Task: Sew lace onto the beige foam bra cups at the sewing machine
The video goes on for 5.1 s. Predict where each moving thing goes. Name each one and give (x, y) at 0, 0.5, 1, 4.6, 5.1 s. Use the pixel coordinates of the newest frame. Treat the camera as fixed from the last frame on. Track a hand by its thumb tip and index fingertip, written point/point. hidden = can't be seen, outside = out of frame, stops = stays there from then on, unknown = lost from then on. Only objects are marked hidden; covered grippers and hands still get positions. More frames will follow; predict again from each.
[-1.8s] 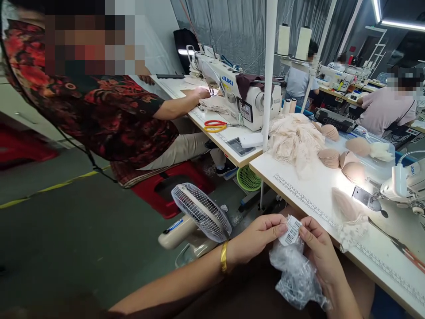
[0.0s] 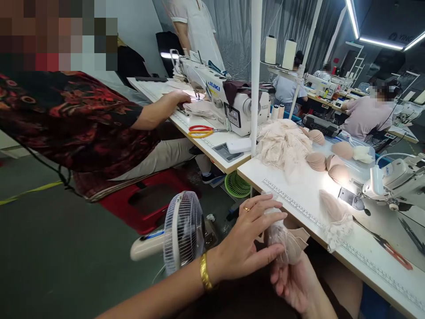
clear plastic bag of foam cups: (286, 241) (281, 240) (275, 229) (384, 150) (344, 85)
black plastic bag: hidden hidden hidden (420, 137) (392, 57)
left hand: (281, 248)/(289, 219) (276, 241)/(285, 218) (275, 250)/(277, 224) (421, 124)/(418, 126) (384, 58)/(374, 63)
right hand: (279, 237)/(266, 261) (274, 238)/(264, 271) (296, 233)/(266, 267) unknown

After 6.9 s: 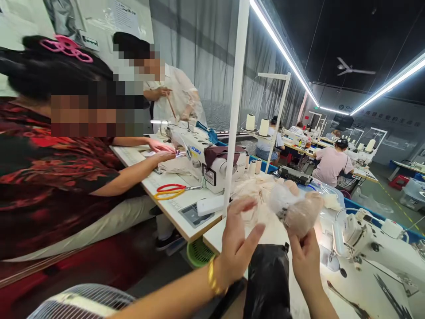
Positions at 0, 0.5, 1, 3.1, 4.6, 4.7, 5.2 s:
clear plastic bag of foam cups: (297, 209) (304, 249) (344, 250) (286, 269) (282, 234) (280, 209) (285, 172)
black plastic bag: (268, 279) (278, 278) (285, 277) (241, 259) (262, 240) (252, 241) (286, 206)
right hand: (290, 229)/(293, 226) (306, 278)/(294, 245) (350, 280)/(335, 234) (290, 264)/(285, 261) (295, 205)/(291, 205) (299, 193)/(292, 193) (300, 179)/(297, 183)

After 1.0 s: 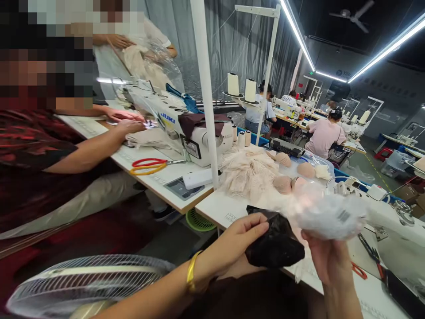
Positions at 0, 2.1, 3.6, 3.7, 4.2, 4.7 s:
clear plastic bag of foam cups: (330, 215) (275, 233) (271, 204) (269, 181) (274, 142) (286, 141)
black plastic bag: (274, 239) (231, 228) (250, 211) (239, 212) (274, 178) (273, 186)
left hand: (271, 230)/(269, 240) (272, 229)/(279, 229) (280, 166)/(283, 169) (273, 147)/(273, 146) (275, 124)/(273, 119) (288, 149)/(288, 141)
right hand: (333, 240)/(322, 202) (279, 229)/(275, 226) (285, 177)/(280, 178) (289, 165)/(281, 166) (290, 149)/(287, 154) (289, 149)/(290, 156)

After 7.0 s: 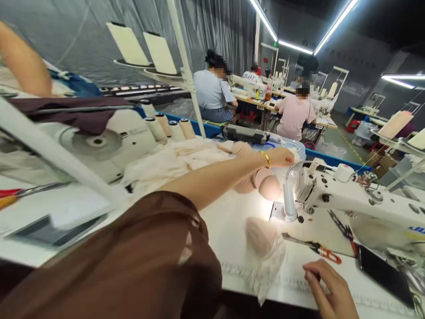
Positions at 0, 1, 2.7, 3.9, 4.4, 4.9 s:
beige foam cup with lace: (264, 251) (265, 258) hidden hidden (278, 250) (279, 242)
left hand: (290, 166)/(289, 165) (258, 232)/(252, 225) unknown
right hand: (305, 280)/(299, 277) (276, 269)/(270, 257) unknown

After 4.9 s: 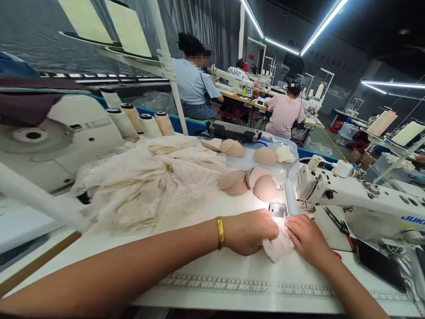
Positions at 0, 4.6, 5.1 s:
beige foam cup with lace: (279, 243) (277, 217) (278, 206)
right hand: (290, 232)/(282, 229) (294, 226)/(287, 224) (298, 226)/(292, 222)

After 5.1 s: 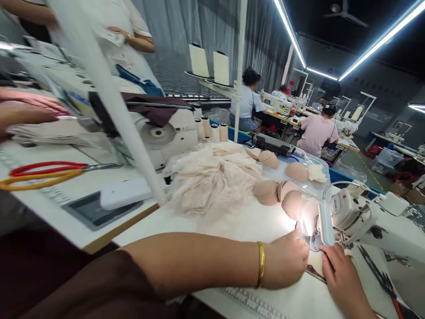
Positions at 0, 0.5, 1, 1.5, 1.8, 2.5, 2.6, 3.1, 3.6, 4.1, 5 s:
beige foam cup with lace: (308, 226) (311, 216) (311, 216) (311, 216) (311, 216) hidden hidden hidden hidden hidden hidden
sheer beige lace piece: hidden (216, 220) (271, 265) (272, 278) (272, 269) (274, 268) (275, 269) (266, 288) (293, 249) (303, 249) (301, 253)
beige foam bra cup: hidden hidden (296, 207) (296, 207) (296, 204) (294, 190) (291, 211) (287, 270) (298, 242) (307, 242) (307, 242)
left hand: (299, 265)/(297, 264) (233, 253)/(238, 236) (254, 243)/(255, 245) (271, 236)/(269, 238) (288, 197)/(290, 192) (288, 181)/(289, 183) (286, 202)/(284, 206) (288, 287)/(302, 264) (286, 254)/(281, 255) (297, 249)/(291, 257) (305, 250)/(305, 245)
right hand: (327, 256)/(319, 248) (314, 275)/(309, 269) (302, 268)/(297, 262) (287, 258)/(293, 264) (293, 246)/(296, 258) (305, 240)/(301, 252) (310, 240)/(302, 250) (300, 282)/(294, 271) (308, 255)/(299, 260) (322, 261)/(308, 256) (321, 257)/(312, 251)

